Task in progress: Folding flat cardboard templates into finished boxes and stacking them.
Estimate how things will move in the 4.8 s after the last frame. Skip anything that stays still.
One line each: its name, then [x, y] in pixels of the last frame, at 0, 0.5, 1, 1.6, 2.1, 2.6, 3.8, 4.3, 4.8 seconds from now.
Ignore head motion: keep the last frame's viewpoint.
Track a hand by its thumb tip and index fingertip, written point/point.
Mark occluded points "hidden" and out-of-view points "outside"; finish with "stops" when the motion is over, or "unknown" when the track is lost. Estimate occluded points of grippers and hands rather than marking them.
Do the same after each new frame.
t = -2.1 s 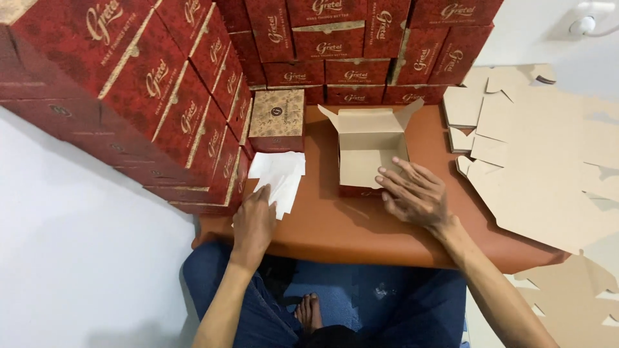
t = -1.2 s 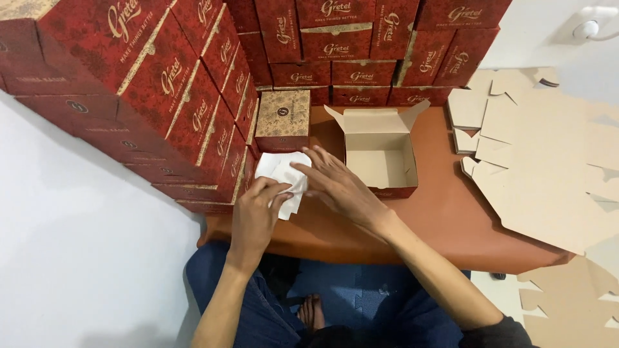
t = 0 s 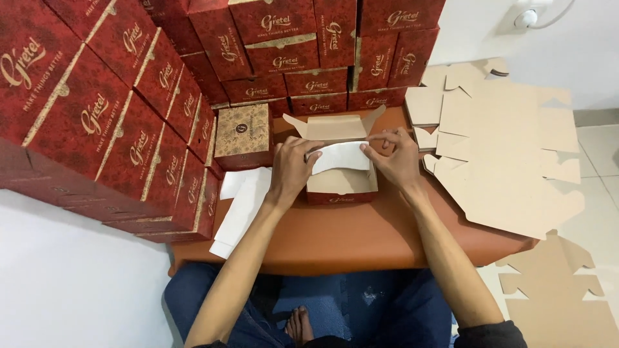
left hand: [319, 153]/[326, 144] [286, 122]/[281, 106] [291, 116]/[281, 103] [297, 152]/[304, 152] [304, 156]/[306, 143] [308, 167]/[308, 137] [317, 176]/[318, 151] [314, 173]/[318, 153] [310, 174]/[320, 149]
right hand: [365, 147]/[367, 139] [375, 129]/[383, 100] [385, 121]/[390, 118] [383, 139]/[378, 122] [380, 147]/[371, 112] [372, 160]/[363, 130] [359, 159]/[356, 139] [358, 161]/[355, 141] [364, 157]/[356, 135]

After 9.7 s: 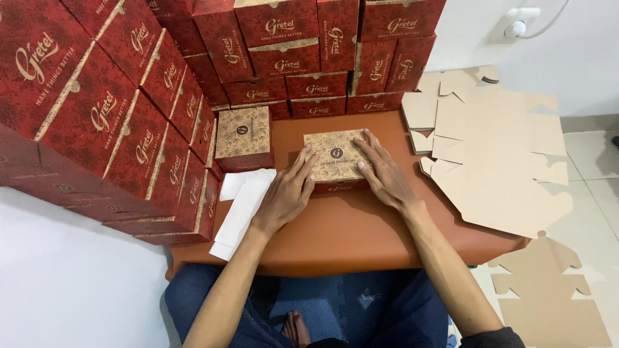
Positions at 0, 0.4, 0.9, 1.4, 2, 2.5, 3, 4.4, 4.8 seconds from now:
red cardboard box with tan patterned lid: [338, 159] [338, 160] [338, 160] [337, 160] [336, 160] [337, 160] [336, 159] [239, 119] [233, 121]
left hand: [311, 176]/[320, 152] [312, 176]/[320, 152] [312, 175]/[320, 152] [311, 176]/[320, 152] [311, 176]/[319, 151] [311, 176]/[320, 153] [326, 186]/[320, 151] [269, 147]/[260, 129] [266, 149]/[258, 130]
right hand: [359, 161]/[355, 143] [359, 161]/[354, 140] [359, 161]/[354, 141] [359, 161]/[354, 141] [359, 161]/[353, 142] [357, 162]/[353, 141] [356, 165]/[353, 140] [268, 98]/[273, 90] [253, 110]/[263, 87]

